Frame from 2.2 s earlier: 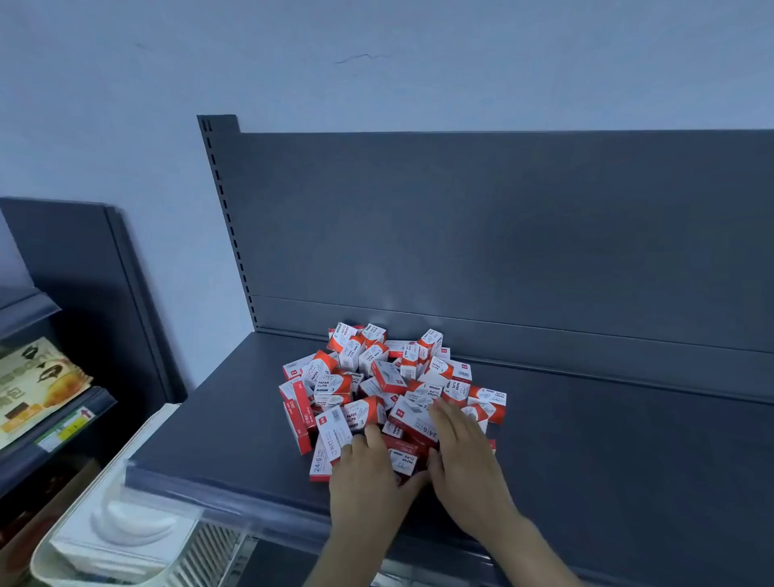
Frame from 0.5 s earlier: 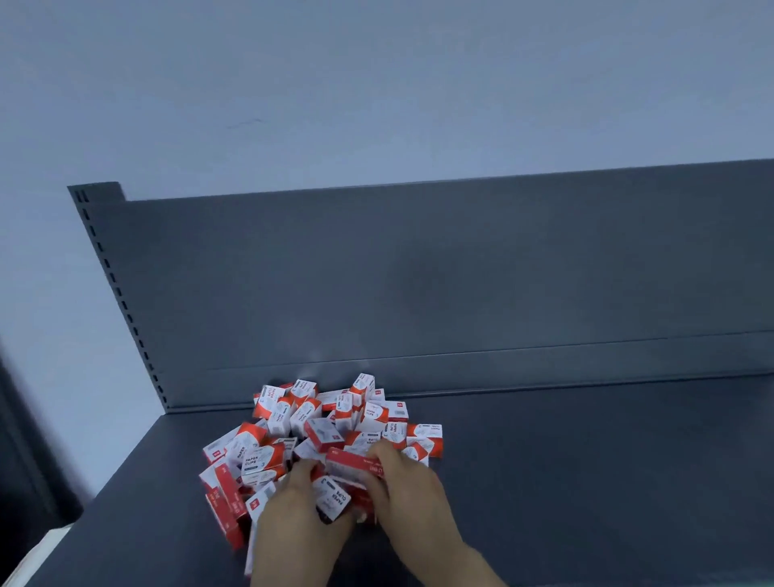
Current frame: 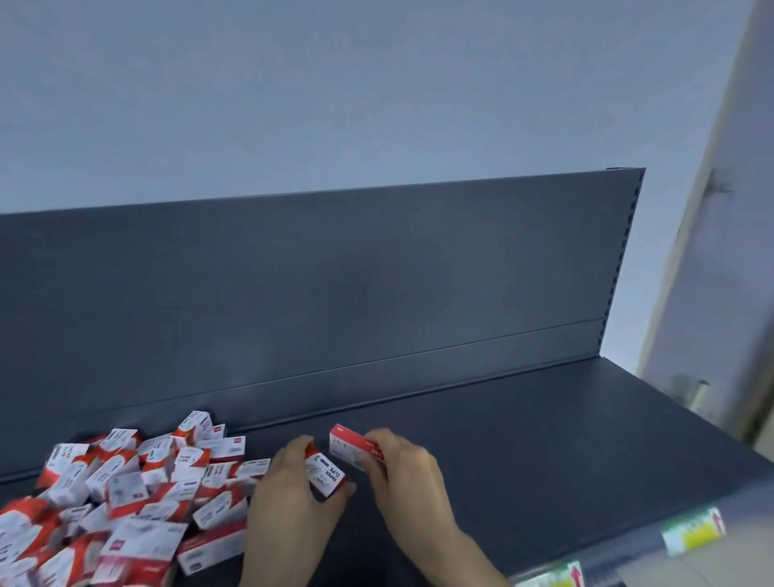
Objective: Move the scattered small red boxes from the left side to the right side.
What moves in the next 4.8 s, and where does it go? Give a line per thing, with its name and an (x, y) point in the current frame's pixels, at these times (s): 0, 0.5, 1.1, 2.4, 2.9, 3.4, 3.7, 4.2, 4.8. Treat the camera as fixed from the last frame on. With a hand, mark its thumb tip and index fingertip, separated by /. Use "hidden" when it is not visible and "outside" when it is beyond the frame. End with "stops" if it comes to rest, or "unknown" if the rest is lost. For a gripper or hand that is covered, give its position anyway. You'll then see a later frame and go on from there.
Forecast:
orange-white paper clip box: (323, 473) (574, 425) (661, 436) hidden hidden hidden hidden (651, 440) (651, 440)
flat red-white staple box: (354, 447) (590, 392) (673, 392) (475, 471) (492, 471) stops
flat red-white staple box: (143, 543) (143, 543) (143, 543) (143, 543) (152, 545) (161, 547) (171, 550) (265, 476) (463, 425)
flat red-white staple box: (213, 548) (213, 548) (213, 548) (213, 548) (213, 548) (194, 555) (201, 553) (303, 487) (506, 431)
left hand: (355, 483)/(315, 430) (599, 428)/(572, 405) (681, 447)/(655, 425) (477, 464)/(445, 453) (225, 474)/(218, 442) (172, 549)/(168, 502) (177, 561)/(175, 524) (281, 473)/(261, 472) (462, 423)/(458, 415)
right hand: (357, 444)/(361, 438) (593, 386)/(584, 385) (679, 389)/(678, 391) (454, 471)/(453, 442) outside/(235, 528) (201, 542)/(202, 511) (217, 538)/(212, 515) (319, 483)/(316, 469) (521, 434)/(511, 423)

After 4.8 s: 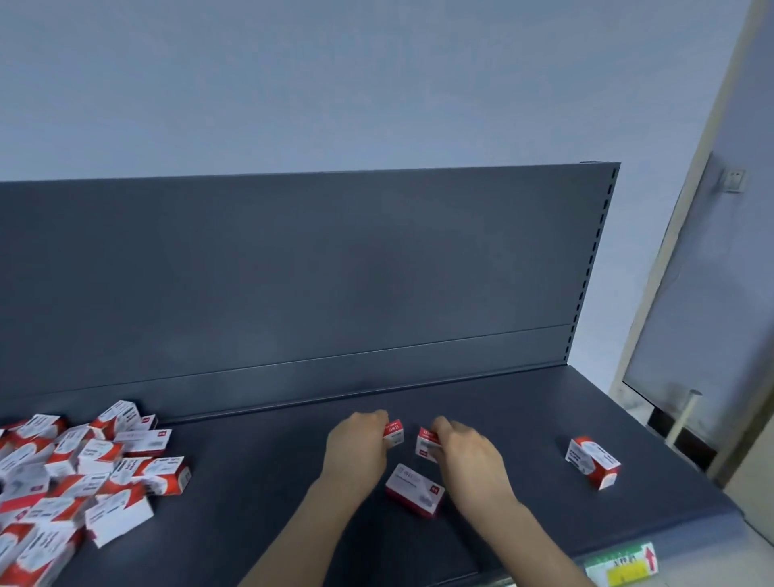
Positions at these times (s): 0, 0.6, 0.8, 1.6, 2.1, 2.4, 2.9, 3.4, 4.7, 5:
flat red-white staple box: (393, 433) (405, 446) (391, 453) stops
flat red-white staple box: (428, 444) (443, 457) hidden hidden hidden (452, 464) stops
orange-white paper clip box: hidden hidden hidden hidden hidden (103, 493) (202, 418) (437, 394) hidden hidden
orange-white paper clip box: (118, 516) (118, 516) (118, 516) (118, 516) (97, 525) (89, 524) (197, 445) (473, 409) hidden hidden
left hand: (385, 432)/(384, 424) (383, 460)/(382, 445) (385, 437)/(373, 431) (93, 471)/(103, 444) (52, 514)/(86, 477) (59, 510)/(88, 490) (180, 417)/(191, 399) (441, 390)/(437, 378) (522, 395)/(508, 387) (404, 387)/(396, 383)
right hand: (445, 449)/(437, 436) (429, 452)/(432, 425) (431, 479)/(435, 451) (111, 509)/(101, 467) (108, 512)/(95, 494) (106, 503)/(101, 491) (216, 440)/(212, 415) (486, 441)/(480, 416) (528, 375)/(542, 367) (421, 389)/(426, 354)

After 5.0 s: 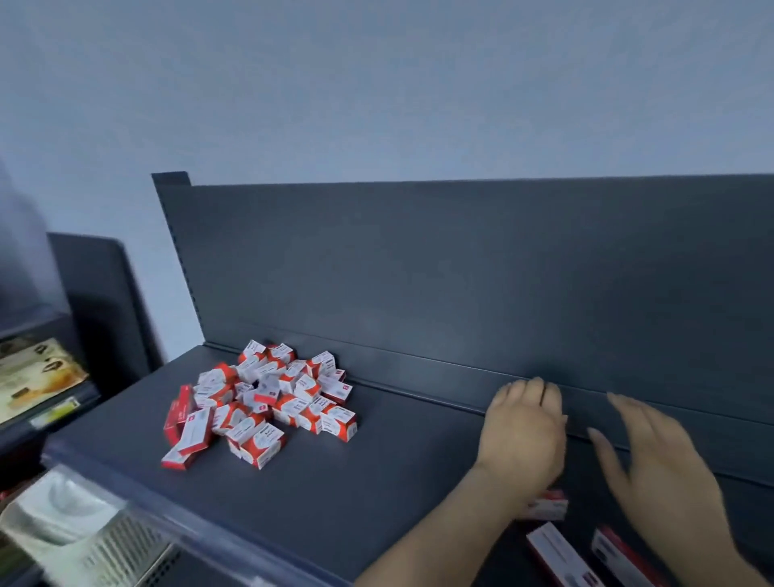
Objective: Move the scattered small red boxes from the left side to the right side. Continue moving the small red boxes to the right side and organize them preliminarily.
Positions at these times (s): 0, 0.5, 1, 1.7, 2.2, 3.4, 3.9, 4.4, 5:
orange-white paper clip box: hidden hidden hidden (400, 378) (662, 468) hidden hidden hidden outside
orange-white paper clip box: (339, 422) (339, 422) (325, 420) (402, 415) (722, 524) hidden hidden hidden outside
left hand: (572, 439)/(564, 430) (345, 386)/(344, 367) (304, 395)/(319, 378) (398, 378)/(405, 369) (683, 475)/(673, 460) unknown
right hand: (596, 451)/(614, 410) (354, 404)/(368, 373) (322, 421)/(334, 400) (414, 425)/(417, 400) (748, 531)/(736, 498) unknown

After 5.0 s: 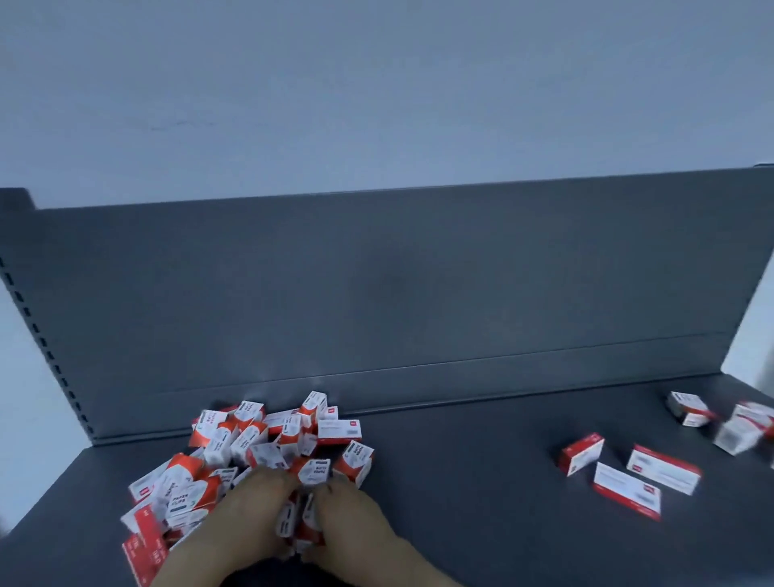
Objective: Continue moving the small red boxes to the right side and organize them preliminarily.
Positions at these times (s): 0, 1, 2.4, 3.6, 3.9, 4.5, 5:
orange-white paper clip box: (287, 518) (700, 424) hidden hidden hidden hidden (765, 483)
orange-white paper clip box: (310, 520) (742, 443) hidden hidden hidden hidden outside
pair of red staple boxes: (144, 546) (144, 546) (144, 546) (144, 546) (153, 533) (105, 503) (355, 391)
flat red-white staple box: (196, 559) (196, 559) (196, 559) (190, 562) (190, 566) (182, 538) (414, 423)
left hand: (308, 523)/(313, 482) (745, 446)/(703, 387) (672, 373)/(633, 331) (172, 516)/(112, 515) (189, 524)/(126, 562) (110, 523)/(87, 565) (360, 398)/(346, 414)
right hand: (309, 533)/(316, 471) (737, 449)/(741, 402) (682, 384)/(698, 342) outside/(172, 529) (169, 585)/(187, 525) (177, 556)/(197, 495) (413, 435)/(423, 412)

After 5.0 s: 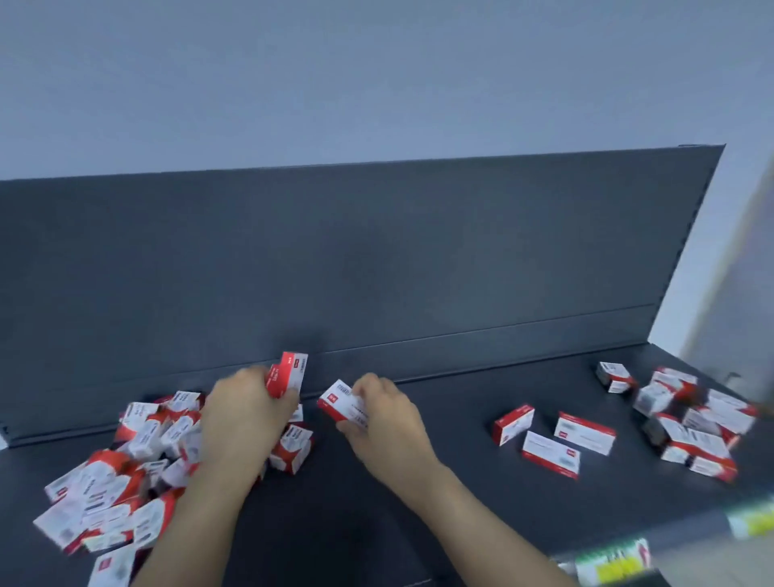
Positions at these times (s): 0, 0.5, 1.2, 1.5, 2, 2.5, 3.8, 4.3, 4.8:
pair of red staple boxes: (287, 374) (506, 391) (598, 492) (570, 488) stops
flat red-white staple box: (343, 403) (576, 410) (617, 463) hidden hidden hidden (607, 469) stops
orange-white paper clip box: hidden hidden hidden hidden hidden hidden (394, 361) (638, 354) (696, 372)
orange-white paper clip box: hidden hidden (170, 512) (170, 512) (170, 512) (170, 512) (420, 394) (655, 379) (731, 385)
left hand: (289, 381)/(275, 397) (513, 395)/(499, 395) (593, 491)/(581, 485) (571, 438)/(537, 429) (368, 407)/(342, 375) (125, 463)/(129, 446) (393, 380)/(381, 348) (626, 366)/(602, 336) (697, 383)/(669, 358)
right hand: (342, 415)/(353, 392) (558, 420)/(568, 401) (604, 482)/(615, 463) (573, 428)/(579, 421) (402, 400)/(406, 359) (131, 527)/(144, 444) (411, 399)/(418, 371) (647, 380)/(643, 351) (720, 386)/(727, 363)

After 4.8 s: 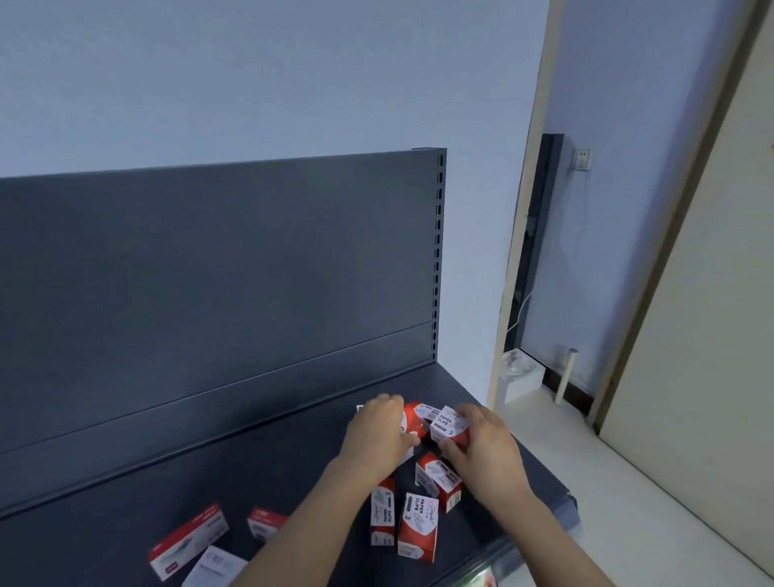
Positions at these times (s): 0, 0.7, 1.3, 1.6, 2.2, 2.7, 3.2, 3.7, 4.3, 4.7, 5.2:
orange-white paper clip box: (412, 420) (414, 422) hidden hidden hidden hidden hidden (399, 431) stops
orange-white paper clip box: (450, 427) (448, 437) hidden hidden hidden hidden hidden (445, 445) stops
orange-white paper clip box: hidden hidden outside outside outside outside outside (111, 414) (346, 431) (370, 440) (349, 472)
orange-white paper clip box: hidden hidden outside outside outside outside outside (122, 446) (458, 394) (460, 414) hidden
left hand: (420, 430)/(403, 398) (412, 425)/(391, 403) (6, 489)/(17, 464) outside outside outside outside (137, 414)/(122, 375) (349, 435)/(338, 426) (372, 444)/(363, 434) (326, 395)/(292, 364)
right hand: (438, 431)/(453, 398) (421, 454)/(442, 419) (76, 478)/(110, 407) outside outside outside outside (178, 428)/(178, 400) (460, 401)/(456, 371) (453, 414)/(458, 399) (384, 364)/(408, 347)

